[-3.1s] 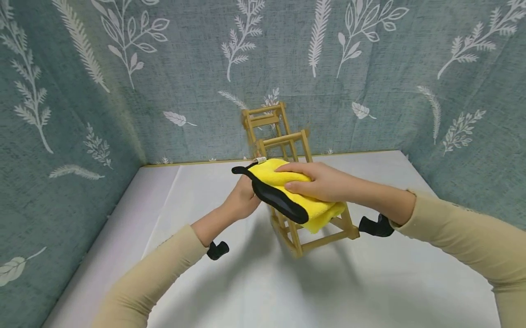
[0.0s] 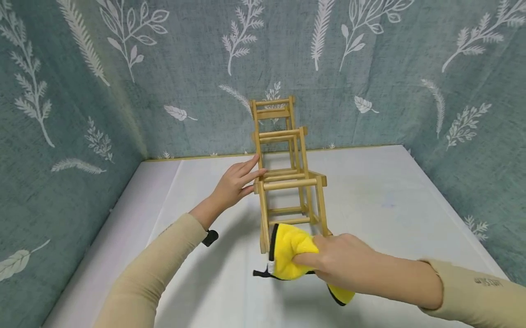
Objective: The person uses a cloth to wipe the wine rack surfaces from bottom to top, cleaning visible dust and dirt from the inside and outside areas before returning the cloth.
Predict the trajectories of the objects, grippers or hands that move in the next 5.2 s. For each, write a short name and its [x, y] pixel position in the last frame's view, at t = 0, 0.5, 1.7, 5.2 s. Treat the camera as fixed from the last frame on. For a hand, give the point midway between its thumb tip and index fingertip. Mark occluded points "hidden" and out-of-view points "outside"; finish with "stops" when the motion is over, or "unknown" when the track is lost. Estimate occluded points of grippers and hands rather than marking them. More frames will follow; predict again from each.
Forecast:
yellow cloth with black trim: [298, 257] [396, 233] hidden [269, 114]
left hand: [256, 179] [261, 179] [255, 179] [259, 203]
right hand: [298, 262] [370, 224] unknown

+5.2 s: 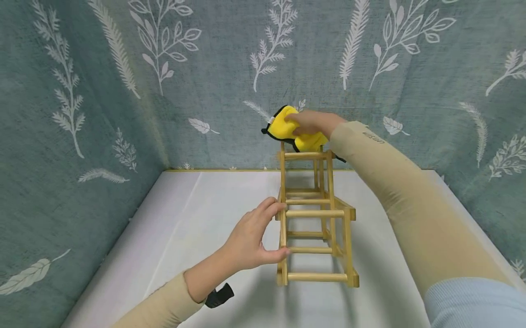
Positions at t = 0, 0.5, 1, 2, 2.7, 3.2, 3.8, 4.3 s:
yellow cloth with black trim: [294, 130] [303, 107] [318, 130] [366, 205] [347, 230] [338, 242] [383, 261] [370, 166]
wooden folding wine rack: [309, 199] [311, 196] [313, 196] [310, 195] [321, 194] [325, 191] [321, 192] [321, 194]
left hand: [282, 226] [285, 226] [286, 223] [287, 220] [311, 222] stops

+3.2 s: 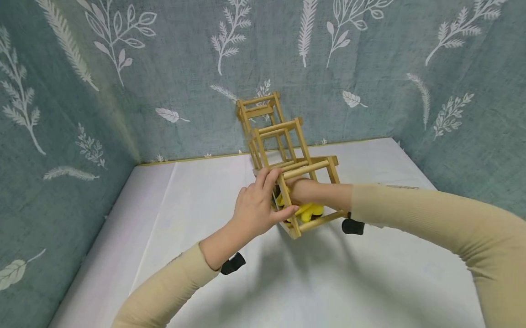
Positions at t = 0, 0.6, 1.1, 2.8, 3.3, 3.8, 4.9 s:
yellow cloth with black trim: [306, 210] [338, 216] [323, 137] [298, 162] [338, 125] [257, 123] [311, 155]
left hand: [281, 189] [280, 191] [280, 192] [278, 194] [278, 195] [281, 201] [277, 194]
right hand: [277, 196] [317, 217] [305, 135] [282, 170] [311, 126] [251, 115] [295, 144]

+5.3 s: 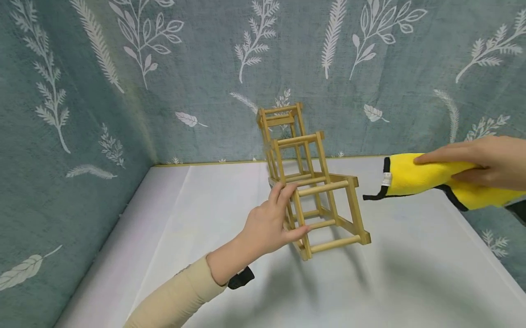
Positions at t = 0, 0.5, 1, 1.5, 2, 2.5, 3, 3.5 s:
yellow cloth with black trim: [444, 179] [394, 229] [372, 237] [377, 229] [382, 188] [383, 181] [391, 196] hidden
wooden folding wine rack: [306, 179] [307, 179] [305, 179] [303, 180] [283, 178] [277, 172] [274, 166] hidden
left hand: [296, 206] [289, 204] [276, 174] [273, 172] [278, 179] [278, 173] [283, 165] unknown
right hand: [421, 170] [389, 212] [354, 240] [357, 242] [369, 192] [372, 175] [379, 193] unknown

